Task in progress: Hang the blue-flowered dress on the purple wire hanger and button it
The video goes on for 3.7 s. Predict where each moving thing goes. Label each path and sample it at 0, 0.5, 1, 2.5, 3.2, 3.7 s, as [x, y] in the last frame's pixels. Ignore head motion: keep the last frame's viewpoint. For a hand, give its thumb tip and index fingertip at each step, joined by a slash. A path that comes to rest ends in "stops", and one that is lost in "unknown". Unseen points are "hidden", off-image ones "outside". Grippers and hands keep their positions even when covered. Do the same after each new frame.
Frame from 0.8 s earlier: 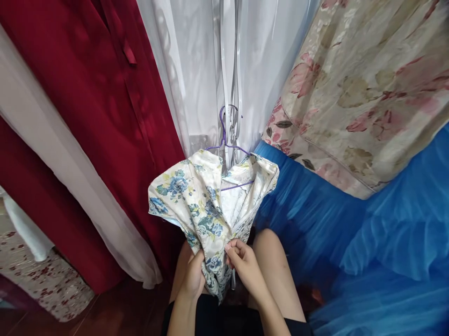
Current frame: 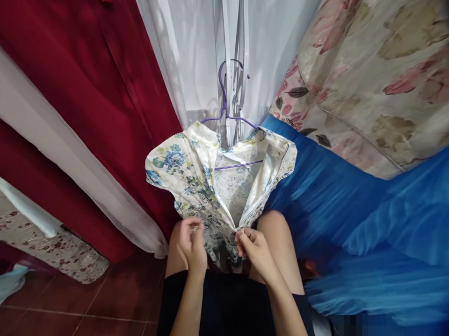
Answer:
left hand: [203, 224]/[200, 223] [238, 233]/[239, 233] [238, 231]/[238, 232] [222, 205]/[225, 200] [223, 138]/[225, 139] [127, 133]/[132, 135]
right hand: [237, 233]/[238, 245] [239, 232]/[240, 242] [240, 229]/[241, 234] [230, 149]/[233, 157] [228, 151]/[230, 158] [228, 195]/[230, 200]

